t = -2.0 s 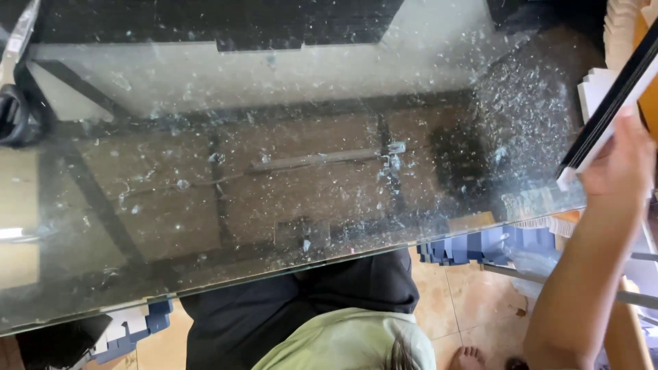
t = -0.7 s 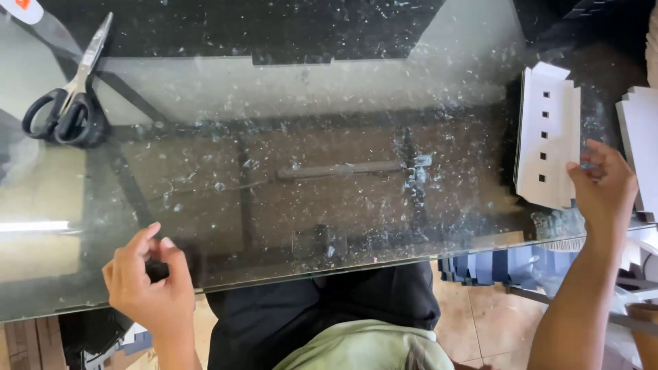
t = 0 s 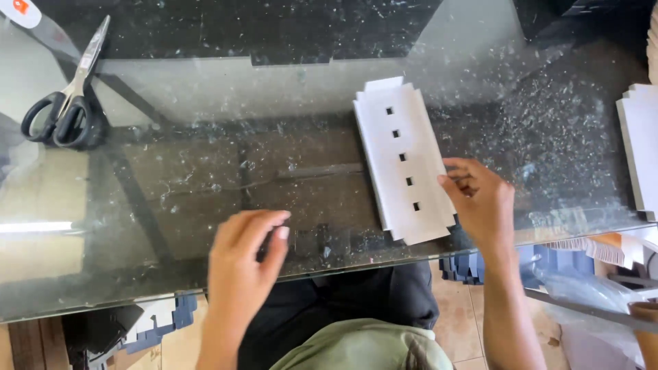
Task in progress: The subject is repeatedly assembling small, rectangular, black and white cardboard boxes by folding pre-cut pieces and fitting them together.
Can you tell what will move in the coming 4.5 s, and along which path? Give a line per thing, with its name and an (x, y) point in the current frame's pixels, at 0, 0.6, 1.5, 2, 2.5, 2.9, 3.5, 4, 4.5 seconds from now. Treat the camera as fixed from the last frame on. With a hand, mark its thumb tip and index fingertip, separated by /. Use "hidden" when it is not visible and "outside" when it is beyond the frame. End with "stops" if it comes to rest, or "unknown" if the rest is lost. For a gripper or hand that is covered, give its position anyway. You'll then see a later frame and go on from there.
stack of folded cardboard inserts with square holes: (403, 159) (413, 148) (400, 160) (474, 84) (477, 83) (477, 83) (477, 83) (468, 72) (461, 75)
left hand: (282, 231)/(285, 215) (370, 192)/(362, 147) (362, 208)/(352, 170) (341, 223)/(341, 197) (345, 226)/(348, 206) (345, 225)/(348, 206) (350, 226)/(351, 209) (429, 145)/(440, 109) (480, 158)/(480, 138)
right hand: (442, 180)/(445, 162) (427, 165)/(435, 136) (404, 176)/(405, 155) (503, 89)/(512, 75) (631, 162)/outside (568, 130)/(569, 115) (507, 120)/(492, 112) (505, 99)/(512, 59) (504, 94)/(511, 60)

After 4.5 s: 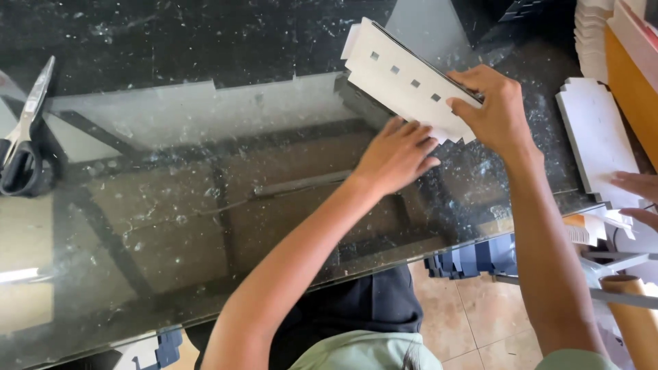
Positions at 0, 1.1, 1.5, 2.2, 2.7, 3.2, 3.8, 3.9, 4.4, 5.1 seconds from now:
stack of folded cardboard inserts with square holes: (414, 84) (394, 153) stops
black and white die-cut cardboard sheet: (600, 140) (594, 129) (593, 129) (656, 99) (455, 154) (329, 295) (321, 347) (325, 353) (337, 343) (342, 321)
left hand: (438, 162)/(437, 143) (205, 271)/(205, 252) (203, 264)/(206, 249) (205, 265)/(209, 251) (286, 232)/(260, 189) (313, 281)/(315, 260) (316, 303)/(288, 282) (322, 310)/(296, 287) (333, 324)/(310, 280) (334, 334)/(315, 293)
right hand: (451, 101)/(452, 69) (573, 144)/(594, 136) (577, 142)/(589, 139) (657, 154)/outside (501, 184)/(494, 182) (369, 265)/(359, 249) (349, 310)/(348, 304) (352, 317)/(353, 318) (367, 295)/(365, 284) (367, 293)/(365, 277)

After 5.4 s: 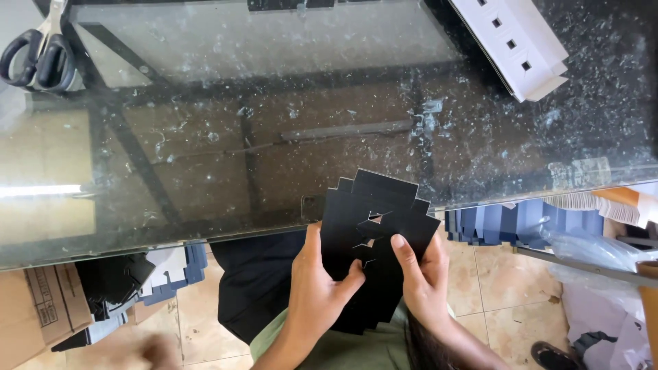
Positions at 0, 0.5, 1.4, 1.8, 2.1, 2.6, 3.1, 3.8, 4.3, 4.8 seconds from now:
black and white die-cut cardboard sheet: (371, 252) (363, 240) (354, 196) (373, 183) (374, 184) (354, 210) (352, 193) (287, 209) (338, 141) (344, 107)
left hand: (358, 262)/(341, 224) (356, 252)/(339, 219) (351, 235)/(313, 188) (357, 254)/(328, 196) (350, 253)/(320, 201) (335, 240)/(329, 205) (326, 224)/(311, 217) (275, 181)/(286, 167) (278, 121)/(289, 103) (268, 100)/(283, 88)
right hand: (400, 236)/(392, 226) (378, 256)/(370, 247) (367, 241)/(362, 235) (380, 230)/(378, 235) (374, 239)/(369, 236) (366, 260)/(360, 252) (378, 220)/(402, 167) (389, 181)/(363, 169) (399, 101)/(384, 98) (430, 93)/(427, 84)

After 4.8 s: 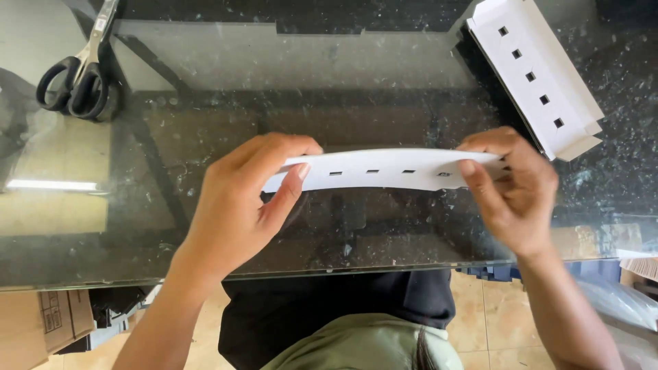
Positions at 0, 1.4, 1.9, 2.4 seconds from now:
black and white die-cut cardboard sheet: (375, 171) (358, 186) (356, 186) (357, 191)
left hand: (301, 166)/(316, 153) (313, 171)/(303, 155) (310, 163)/(321, 156) (318, 168)/(327, 167)
right hand: (464, 159)/(461, 149) (404, 163)/(394, 150) (402, 162)/(383, 146) (407, 172)/(398, 171)

